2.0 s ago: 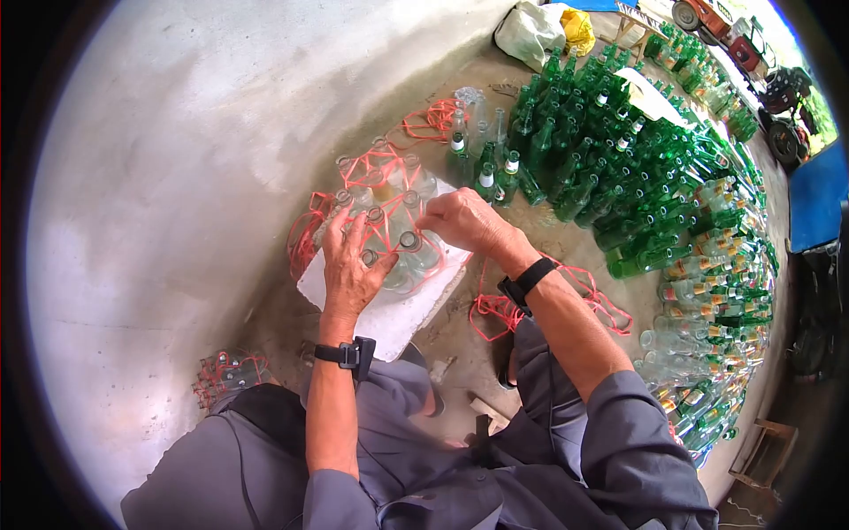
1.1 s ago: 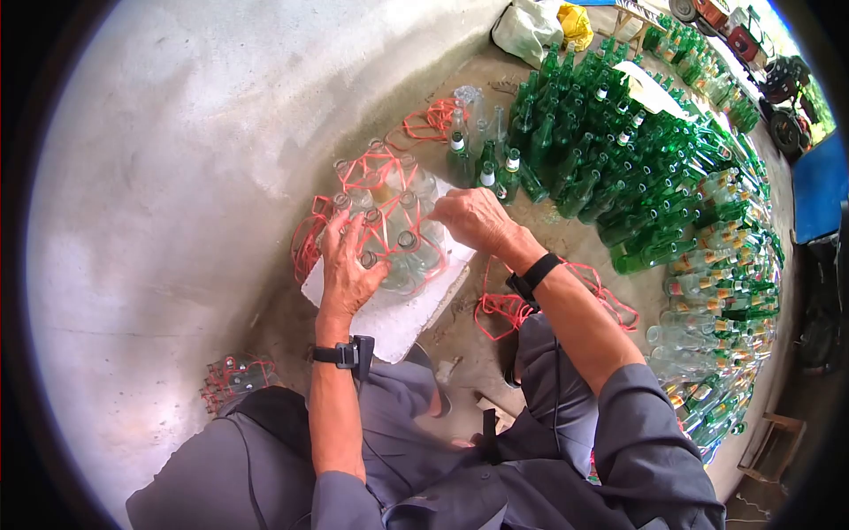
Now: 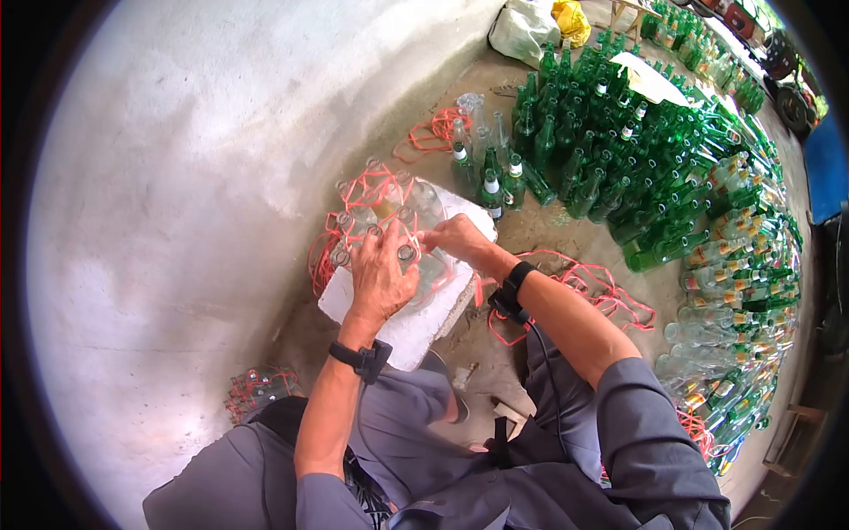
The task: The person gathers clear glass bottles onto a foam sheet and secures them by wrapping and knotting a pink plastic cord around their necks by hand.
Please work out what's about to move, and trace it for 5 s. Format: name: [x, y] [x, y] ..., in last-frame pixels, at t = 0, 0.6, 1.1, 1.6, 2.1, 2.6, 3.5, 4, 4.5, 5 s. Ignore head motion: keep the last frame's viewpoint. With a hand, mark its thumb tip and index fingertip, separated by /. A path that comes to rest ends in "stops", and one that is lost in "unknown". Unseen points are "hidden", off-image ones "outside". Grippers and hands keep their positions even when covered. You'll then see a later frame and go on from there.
pink plastic cord: [418, 237] [416, 240] [417, 243] [417, 244] [414, 245] [410, 243] [378, 231] [357, 241] [358, 241] [394, 290]
left hand: [410, 267]/[396, 221] [421, 258]/[391, 219] [420, 257]/[389, 211] [408, 245]/[397, 210] [389, 238]/[396, 210] [389, 225]/[389, 213] [423, 243]/[430, 233] [400, 260]/[410, 253] [406, 272]/[418, 268] [455, 309]/[464, 306]
right hand: [419, 236]/[430, 248] [415, 236]/[434, 252] [415, 237]/[436, 252] [418, 242]/[429, 255] [420, 244]/[426, 250] [443, 267]/[428, 252] [413, 293]/[407, 270] [396, 305]/[393, 285] [423, 273]/[435, 281] [417, 257]/[414, 266]

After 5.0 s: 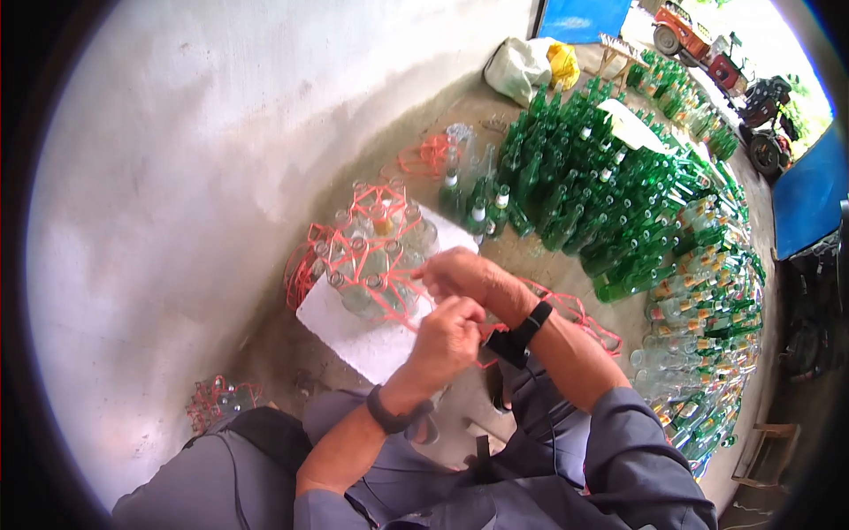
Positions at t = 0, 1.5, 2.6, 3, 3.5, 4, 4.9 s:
pink plastic cord: [402, 298] [406, 266] [397, 261] [395, 258] [387, 263] stops
left hand: [463, 319]/[472, 316] [394, 274]/[391, 268] [380, 260]/[379, 260] stops
right hand: [425, 270]/[419, 278] [425, 260]/[425, 270] [416, 269]/[415, 278] [413, 267]/[415, 267] [393, 268]/[394, 269] [390, 267]/[390, 262] [386, 265]/[388, 268]

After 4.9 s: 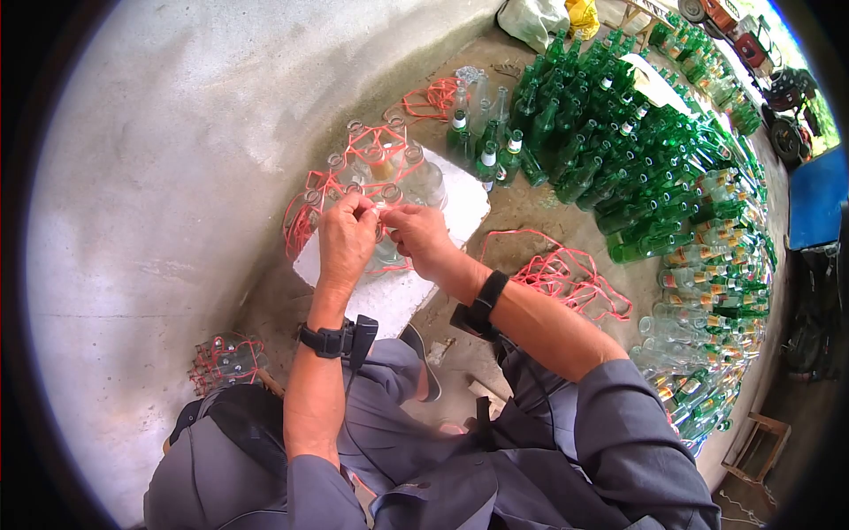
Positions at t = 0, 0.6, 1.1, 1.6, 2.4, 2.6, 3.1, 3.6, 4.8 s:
right hand: [382, 213]/[384, 217] [387, 216]/[387, 211] [387, 215]/[382, 207] [384, 213]/[390, 217] [387, 209]/[386, 211] [390, 217]/[390, 221] [399, 213]/[399, 219] [412, 228]/[420, 235] [391, 268]/[401, 273]

